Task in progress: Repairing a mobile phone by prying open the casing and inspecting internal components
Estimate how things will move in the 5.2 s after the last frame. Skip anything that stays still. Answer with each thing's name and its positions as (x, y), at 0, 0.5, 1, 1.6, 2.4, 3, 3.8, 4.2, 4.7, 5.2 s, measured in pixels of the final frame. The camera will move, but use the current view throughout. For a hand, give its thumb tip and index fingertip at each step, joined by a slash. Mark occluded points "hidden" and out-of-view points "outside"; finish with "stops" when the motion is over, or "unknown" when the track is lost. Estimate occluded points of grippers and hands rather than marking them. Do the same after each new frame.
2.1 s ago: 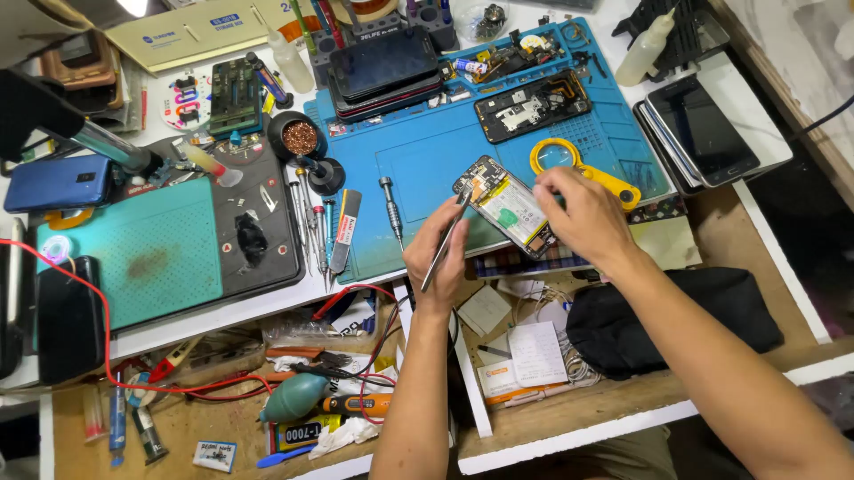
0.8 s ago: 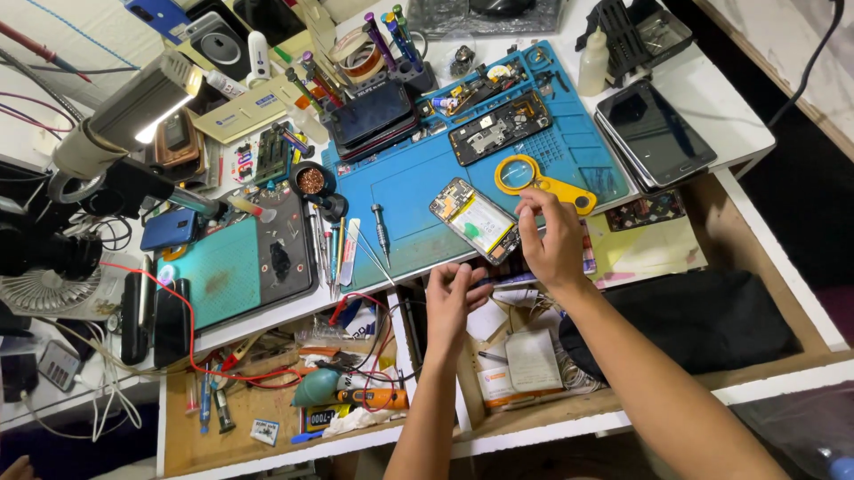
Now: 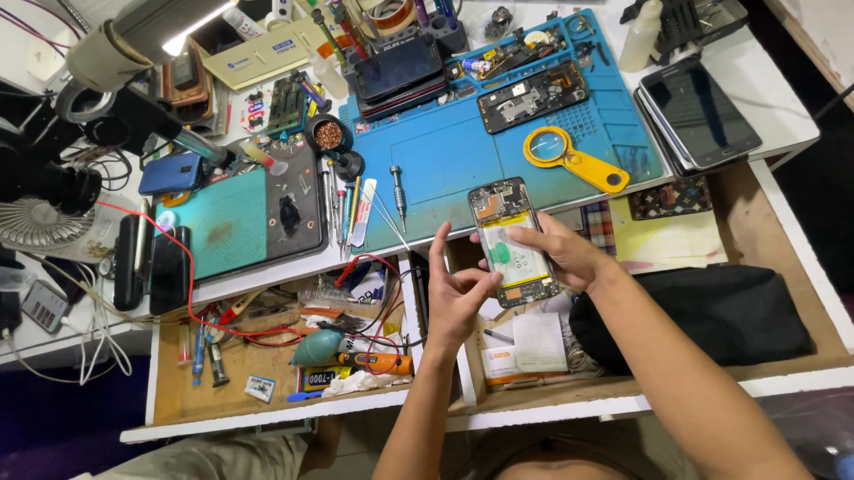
opened smartphone with exposed battery: (514, 243) (521, 226) (516, 233) (515, 235) (513, 238) (513, 237) (508, 237) (503, 240) (510, 235) (512, 236)
left hand: (502, 277)/(446, 227) (487, 206)/(486, 189) (487, 207)/(482, 191) (483, 212)/(480, 196) (486, 214)/(481, 199) (485, 210)/(482, 195) (498, 218)/(485, 199) (497, 215)/(479, 203) (485, 212)/(489, 191) (485, 215)/(489, 192)
right hand: (498, 231)/(489, 228) (507, 214)/(506, 197) (502, 217)/(500, 198) (502, 219)/(500, 202) (499, 223)/(496, 205) (497, 223)/(495, 200) (488, 221)/(488, 199) (482, 222)/(485, 204) (492, 222)/(496, 192) (496, 223)/(498, 194)

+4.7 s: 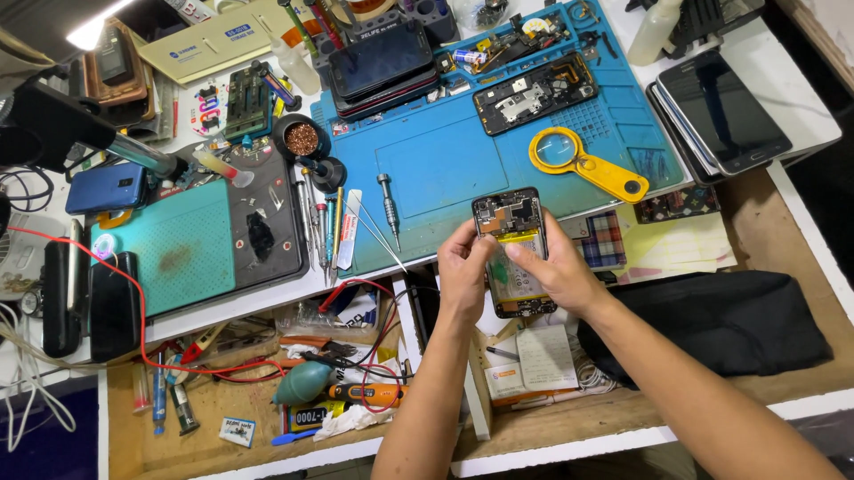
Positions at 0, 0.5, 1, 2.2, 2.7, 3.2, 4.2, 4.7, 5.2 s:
opened smartphone with exposed battery: (515, 252) (516, 253) (554, 219) (548, 236) (539, 254) stops
left hand: (500, 237)/(502, 213) (496, 238)/(500, 211) (512, 248)/(518, 214) (520, 256)/(524, 238) (520, 253)/(519, 252) (517, 256)/(516, 257) stops
right hand: (507, 248)/(507, 211) (511, 248)/(508, 213) (544, 208)/(550, 181) (549, 215)/(548, 201) (530, 231)/(529, 218) (525, 233)/(525, 220) (527, 235)/(535, 221) stops

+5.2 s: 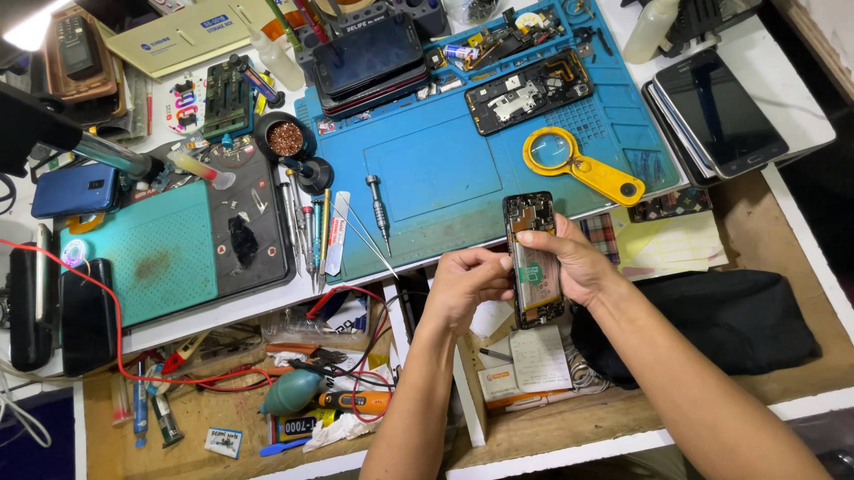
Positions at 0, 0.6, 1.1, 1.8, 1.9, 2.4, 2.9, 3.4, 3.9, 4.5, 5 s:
opened smartphone with exposed battery: (534, 260) (534, 259) (534, 259) (535, 259) (535, 259) (534, 259) (533, 259) (534, 260) (534, 260) (534, 259) (524, 246)
left hand: (512, 261)/(509, 264) (512, 261)/(508, 263) (511, 260)/(509, 263) (510, 261)/(508, 263) (512, 261)/(510, 263) (513, 260)/(511, 263) (513, 261)/(511, 263) (511, 261)/(511, 263) (511, 261)/(509, 264) (511, 262)/(510, 263) (511, 253)/(502, 241)

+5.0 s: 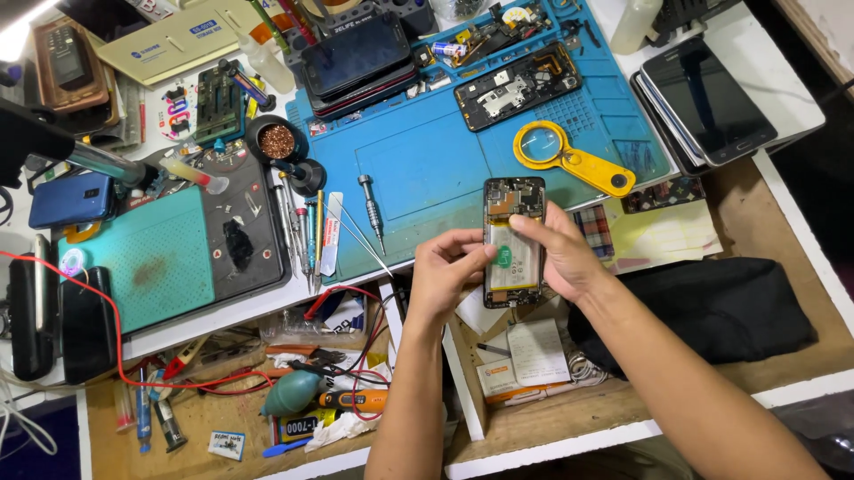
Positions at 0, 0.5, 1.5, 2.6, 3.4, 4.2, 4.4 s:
left hand: (501, 249)/(492, 238) (493, 239)/(484, 226) (482, 241)/(483, 233) (487, 254)/(488, 249) stops

